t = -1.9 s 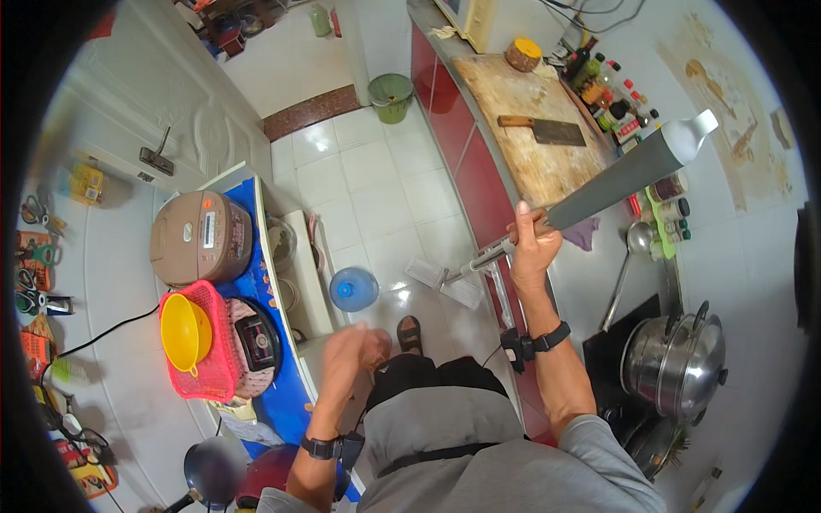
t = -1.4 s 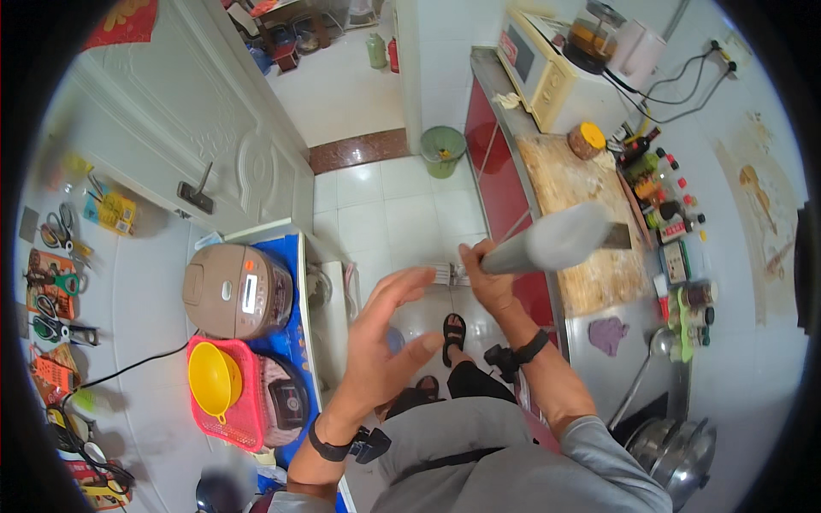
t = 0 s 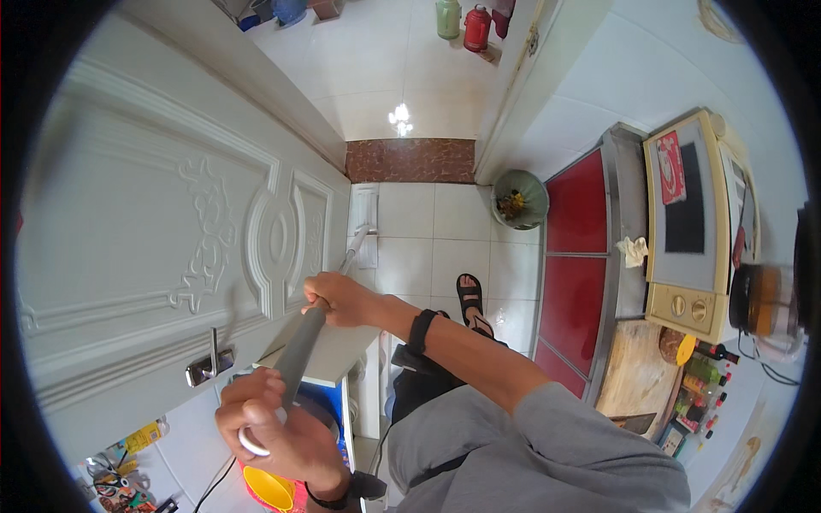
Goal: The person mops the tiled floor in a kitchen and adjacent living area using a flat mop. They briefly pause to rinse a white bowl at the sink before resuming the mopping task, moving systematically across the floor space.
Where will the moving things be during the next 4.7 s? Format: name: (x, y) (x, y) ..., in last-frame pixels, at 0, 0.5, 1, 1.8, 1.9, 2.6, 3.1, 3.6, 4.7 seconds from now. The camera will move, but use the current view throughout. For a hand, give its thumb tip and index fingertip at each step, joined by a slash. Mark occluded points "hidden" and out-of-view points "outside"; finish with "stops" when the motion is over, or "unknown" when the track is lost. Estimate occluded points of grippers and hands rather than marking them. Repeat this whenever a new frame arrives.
flat mop with grey handle: (321, 309) (382, 226) (421, 223) (398, 189) (400, 201) (412, 194) (348, 256) (319, 253) (331, 45)
left hand: (249, 402)/(263, 409) (342, 265)/(334, 301) (408, 317)/(338, 339) (355, 222)/(316, 238) (354, 241)/(314, 255) (384, 193)/(349, 250) (205, 349)/(227, 385) (147, 320)/(170, 327) outside
right hand: (318, 308)/(322, 299) (352, 261)/(360, 256) (397, 261)/(398, 248) (385, 211)/(394, 212) (385, 231)/(394, 225) (388, 226)/(396, 220) (346, 287)/(343, 276) (331, 282)/(325, 270) (348, 109)/(350, 100)

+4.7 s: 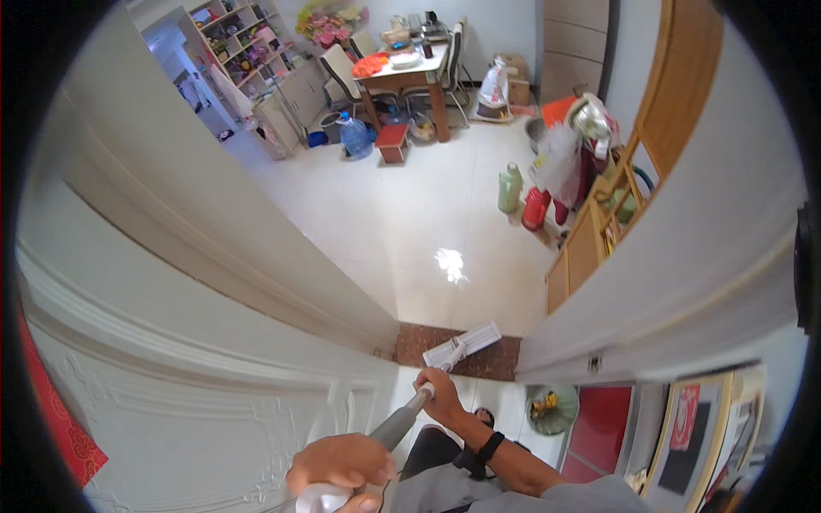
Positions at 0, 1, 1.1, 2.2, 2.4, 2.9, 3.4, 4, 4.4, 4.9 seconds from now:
flat mop with grey handle: (419, 399) (357, 156) (349, 144) (260, 101) (256, 106) (242, 110) (217, 119) (197, 123) (187, 127) (181, 126)
left hand: (380, 494)/(351, 479) (335, 113)/(329, 116) (322, 103)/(318, 110) (235, 103)/(237, 104) (228, 107)/(230, 108) (213, 105)/(215, 106) (196, 118)/(199, 119) (180, 119)/(183, 121) (176, 127)/(176, 129) (173, 127)/(172, 129)
right hand: (419, 389)/(422, 383) (377, 191)/(375, 176) (379, 177)/(376, 165) unknown

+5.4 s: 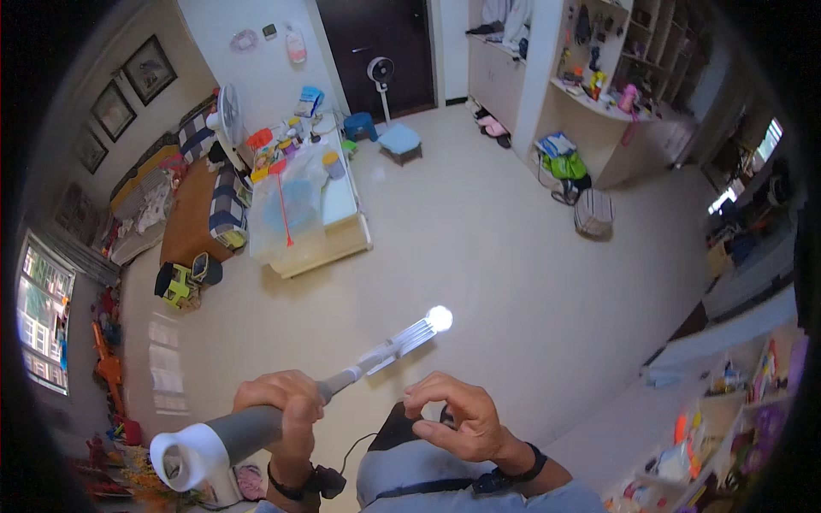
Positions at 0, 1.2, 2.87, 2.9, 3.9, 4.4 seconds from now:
flat mop with grey handle: (344, 378) (468, 96) hidden hidden (446, 30) (465, 75)
left hand: (299, 395)/(283, 400) (397, 40)/(395, 46) (392, 10)/(393, 12) (392, 9)/(393, 11) (440, 31)/(440, 30) (464, 31)/(469, 31)
right hand: (420, 425)/(415, 406) (490, 98)/(491, 98) outside outside (436, 82)/(438, 86) (457, 114)/(463, 118)

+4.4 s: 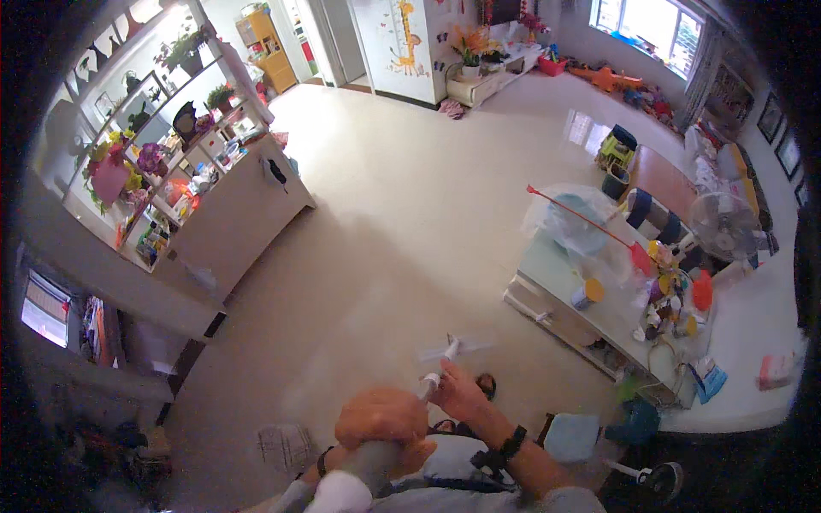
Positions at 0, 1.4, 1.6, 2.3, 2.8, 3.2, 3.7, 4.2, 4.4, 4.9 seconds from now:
flat mop with grey handle: (428, 386) (392, 98) (385, 86) (341, 59) (326, 52) (307, 50) (290, 49) (282, 46) stops
left hand: (438, 437)/(414, 435) (359, 60)/(358, 62) (355, 53)/(355, 56) (321, 36)/(319, 38) (309, 34)/(308, 35) (295, 32)/(293, 34) (276, 36)/(275, 37) (273, 32)/(272, 34) (272, 33)/(271, 34) (267, 35)/(266, 36)
right hand: (443, 367)/(432, 369) (416, 130)/(418, 131) (406, 116)/(407, 116) (360, 79)/(362, 78) (341, 71)/(342, 69) (318, 67)/(319, 66) (302, 62)/(302, 61) (289, 59)/(289, 59) (284, 57)/(284, 57) (284, 55)/(284, 55)

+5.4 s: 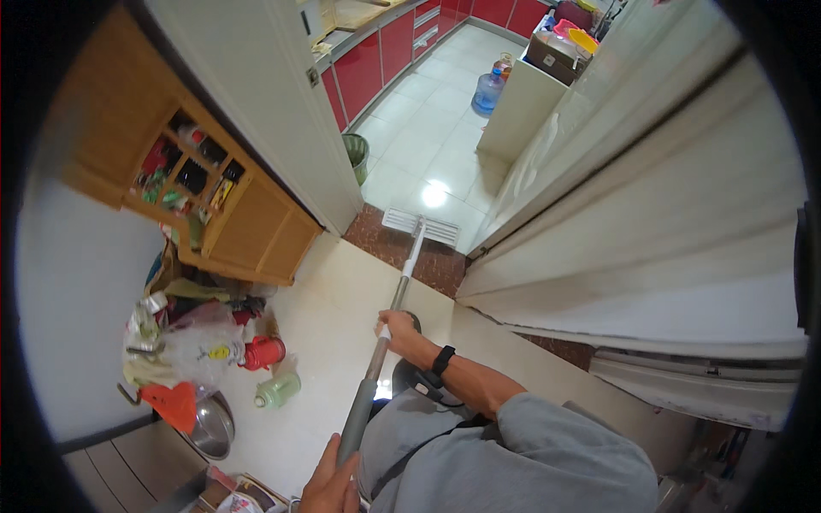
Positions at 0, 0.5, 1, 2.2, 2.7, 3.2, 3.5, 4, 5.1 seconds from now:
flat mop with grey handle: (381, 349) (366, 247) (392, 154) (443, 56) (446, 24) outside outside outside outside
left hand: (348, 485)/(351, 456) (324, 315)/(325, 292) (356, 167)/(360, 154) (446, 40)/(442, 39) (445, 6)/(445, 5) outside outside outside outside
right hand: (381, 312)/(384, 314) (365, 243)/(367, 243) (389, 168)/(393, 169) (433, 73)/(435, 75) (439, 39)/(442, 40) (431, 15)/(434, 20) (424, 11)/(427, 15) (442, 6)/(443, 6) outside

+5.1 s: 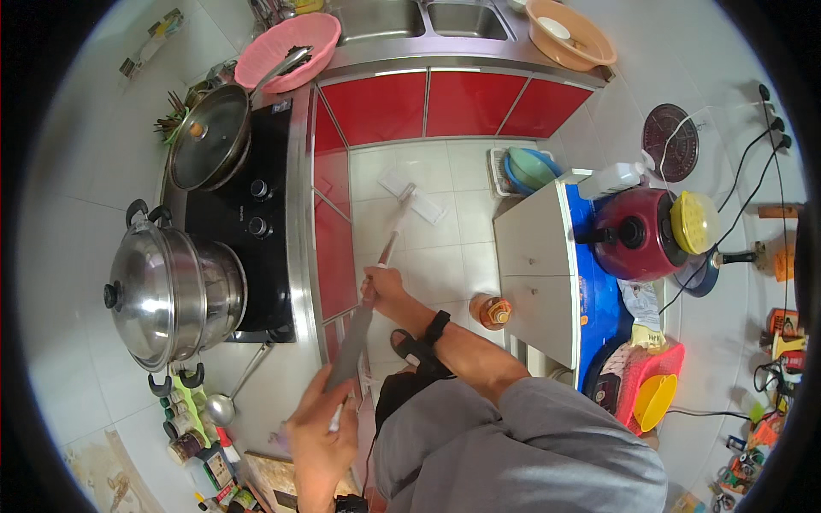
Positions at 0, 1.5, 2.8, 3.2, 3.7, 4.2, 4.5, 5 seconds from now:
flat mop with grey handle: (368, 303) (396, 226) (427, 170) (411, 258) (433, 259) (414, 301) (390, 319) (368, 240)
left hand: (347, 407)/(346, 385) (361, 262)/(335, 274) (429, 165)/(414, 191) (376, 326)/(363, 340) (392, 382)/(396, 367) (386, 404)/(357, 422) (348, 450)/(343, 457) (353, 329)/(344, 347)
right hand: (366, 268)/(368, 273) (394, 222)/(393, 229) (413, 174)/(416, 178) (401, 241)/(399, 246) (415, 248)/(414, 252) (399, 285)/(399, 289) (377, 300)/(378, 304) (362, 236)/(364, 239)

